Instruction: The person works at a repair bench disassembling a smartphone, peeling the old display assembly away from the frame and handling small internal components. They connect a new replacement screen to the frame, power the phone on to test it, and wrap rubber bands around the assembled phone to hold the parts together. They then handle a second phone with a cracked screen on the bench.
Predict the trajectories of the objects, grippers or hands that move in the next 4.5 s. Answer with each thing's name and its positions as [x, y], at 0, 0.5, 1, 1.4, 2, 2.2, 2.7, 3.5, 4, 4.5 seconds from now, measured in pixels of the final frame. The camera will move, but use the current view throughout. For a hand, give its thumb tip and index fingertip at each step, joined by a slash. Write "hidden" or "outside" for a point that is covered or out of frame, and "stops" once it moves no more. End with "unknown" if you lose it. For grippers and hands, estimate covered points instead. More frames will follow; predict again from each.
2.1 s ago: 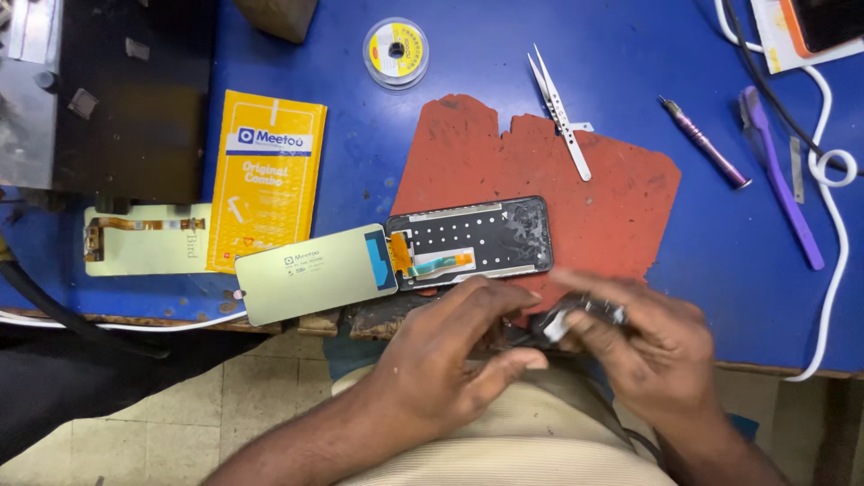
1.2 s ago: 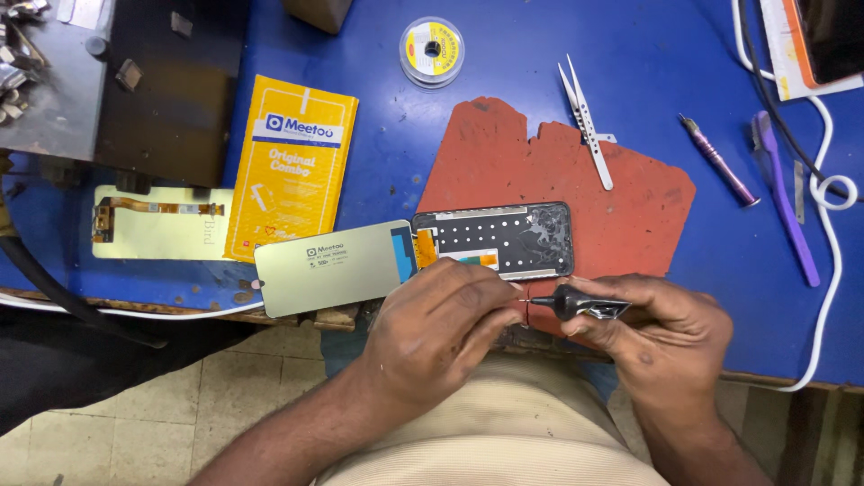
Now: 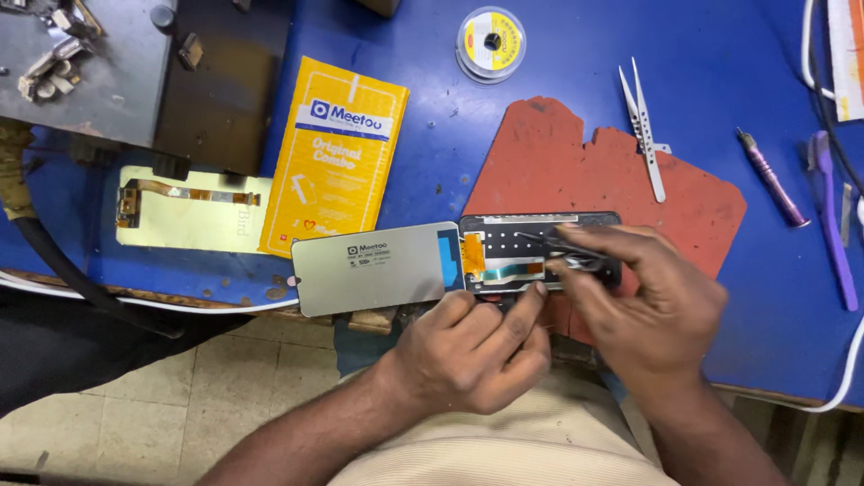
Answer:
black glue tube: [578, 254] [510, 239] [503, 237] [506, 238] [511, 238] [515, 240] [530, 240] [565, 239] [593, 236] [583, 238]
right hand: [565, 261]/[584, 229] [509, 255]/[523, 224] [510, 253]/[524, 225] [513, 254]/[526, 227] [516, 254]/[531, 229] [520, 255]/[538, 233] [534, 261]/[554, 236] [568, 256]/[586, 240] [597, 251]/[615, 229] [582, 252]/[602, 227]

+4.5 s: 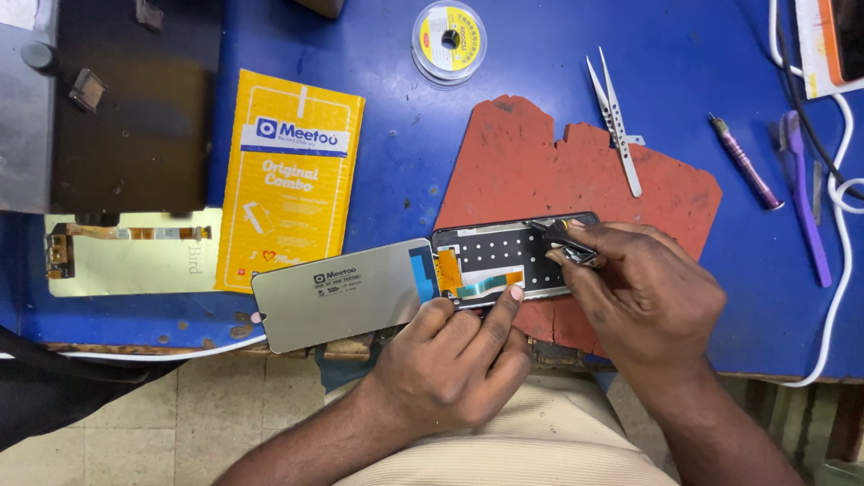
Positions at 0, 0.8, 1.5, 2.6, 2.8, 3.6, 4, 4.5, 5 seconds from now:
black glue tube: [566, 242] [569, 240] [593, 241] [604, 238] [616, 240] [635, 243] [639, 255] [641, 266] [742, 216]
right hand: [566, 255]/[585, 231] [567, 252]/[590, 229] [597, 256]/[617, 232] [607, 248]/[627, 229] [613, 249]/[634, 236] [631, 254]/[654, 228] [631, 264]/[652, 238] [634, 279]/[653, 249] [722, 218]/[753, 202]

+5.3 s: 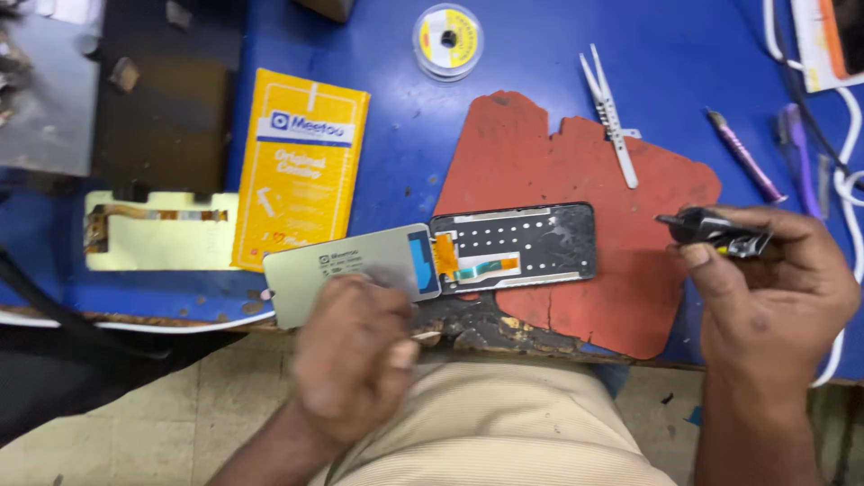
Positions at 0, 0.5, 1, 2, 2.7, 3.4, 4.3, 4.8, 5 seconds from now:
black glue tube: [718, 234] [573, 252] [618, 248] [483, 237] [483, 238] [478, 240] [480, 239] [475, 245] [474, 247]
silver-backed Meetoo replacement screen: [351, 274] [348, 273] [351, 273] [350, 328] stops
left hand: [408, 326]/[403, 324] [294, 267]/[289, 260] [335, 240]/[323, 188] [361, 389]/[299, 295] [366, 390]/[278, 311] stops
right hand: [693, 241]/[732, 222] [556, 262]/[577, 226] [598, 257]/[624, 227] [474, 241]/[484, 214] [475, 246]/[486, 224] [474, 248]/[482, 224] [476, 249]/[482, 229] [480, 259]/[482, 231] [482, 262]/[483, 233]

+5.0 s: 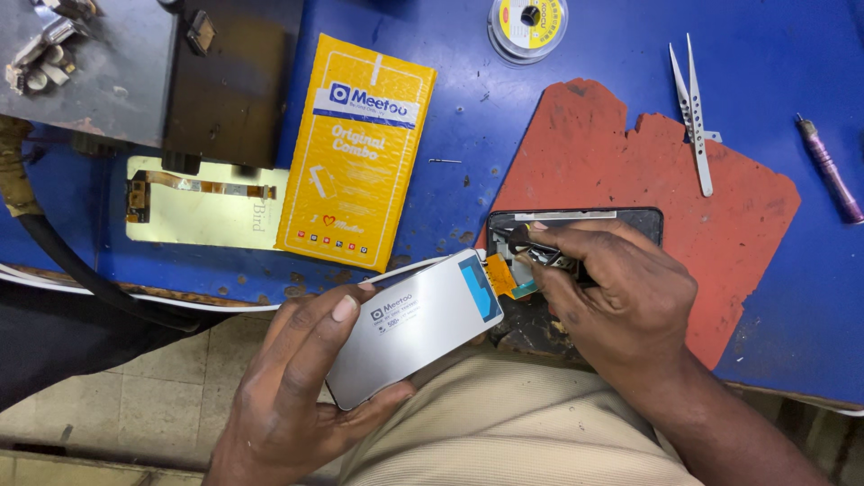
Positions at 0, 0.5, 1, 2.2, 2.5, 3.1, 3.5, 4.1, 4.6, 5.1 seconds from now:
black glue tube: [535, 247] [537, 255] [537, 258] [573, 309] [535, 275] stops
silver-backed Meetoo replacement screen: [409, 327] [409, 328] [408, 328] [531, 141] [526, 131] [523, 132] [529, 132] stops
left hand: [414, 388]/[345, 302] [415, 390]/[341, 304] [415, 389]/[332, 307] [530, 96]/[514, 40] [516, 71]/[529, 43] [519, 83]/[525, 45] [517, 82]/[524, 43] [516, 91]/[519, 46] [515, 98]/[515, 51] [513, 96]/[517, 55]
right hand: [540, 263]/[547, 233] [540, 271]/[548, 241] [543, 277]/[549, 243] [570, 306]/[599, 290] [532, 284]/[549, 259] stops

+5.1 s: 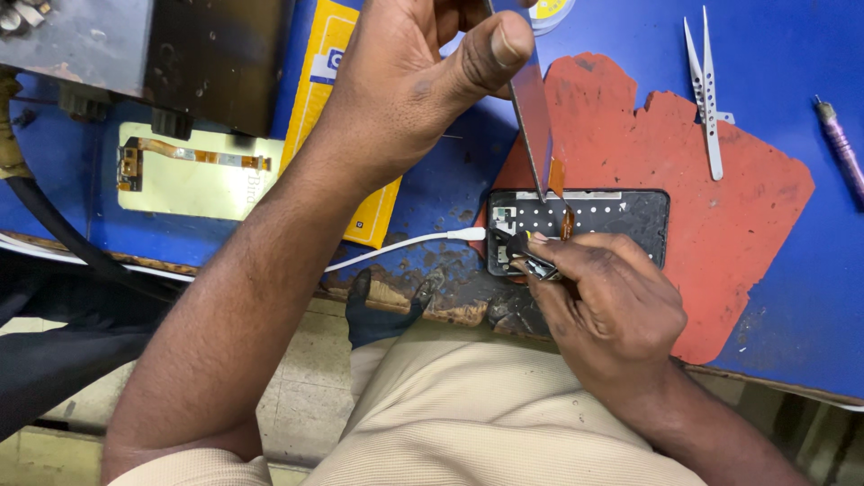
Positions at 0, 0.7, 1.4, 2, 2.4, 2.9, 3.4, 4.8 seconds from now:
black glue tube: [531, 257] [532, 265] [535, 278] [540, 289] [546, 289] [547, 287] [546, 276] [559, 275]
left hand: [513, 52]/[520, 18] [512, 56]/[521, 11] [512, 58]/[519, 18] [515, 57]/[520, 19] [512, 56]/[515, 27] [514, 55]/[516, 28] [504, 68]/[514, 29] [516, 71]/[509, 46]
right hand: [535, 269]/[548, 243] [538, 277]/[545, 250] [543, 290]/[545, 261] [545, 301]/[546, 269] [547, 307]/[551, 269] [553, 304]/[551, 269] [561, 292]/[548, 258] [569, 299]/[554, 257]

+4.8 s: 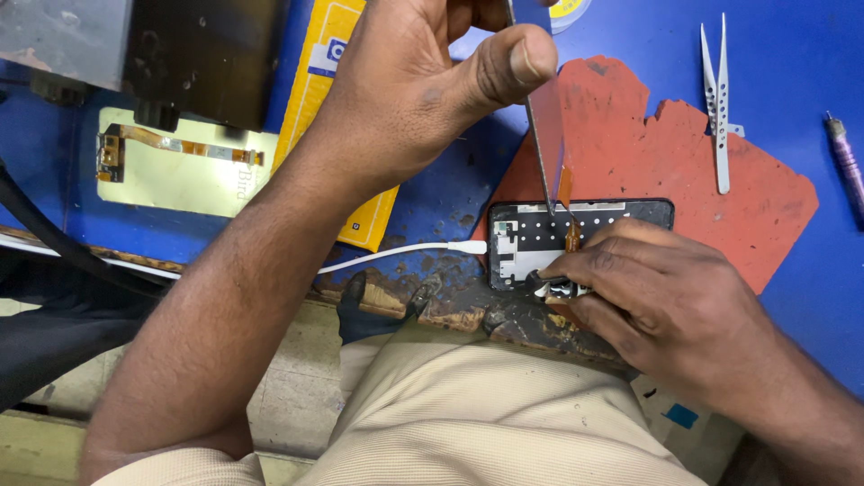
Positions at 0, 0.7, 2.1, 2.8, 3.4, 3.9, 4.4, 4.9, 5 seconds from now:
black glue tube: [555, 286] [578, 288] [634, 290] [662, 290] [689, 288] [704, 284] [710, 281] [745, 285] [736, 283]
silver-backed Meetoo replacement screen: [544, 108] [544, 94] [540, 85] [541, 92] [543, 93] [544, 90] [543, 91] [533, 90] [531, 91]
left hand: [526, 82]/[517, 50] [527, 77]/[526, 17] [519, 86]/outside [507, 99]/outside [523, 102]/outside [519, 100]/outside [516, 107]/outside [504, 112]/outside [504, 106]/outside
right hand: [564, 311]/[551, 268] [584, 314]/[573, 265] [652, 316]/[635, 270] [681, 313]/[665, 269] [696, 316]/[689, 275] [708, 308]/[706, 271] [723, 305]/[711, 260] [732, 294]/[744, 248] [725, 295]/[735, 250]

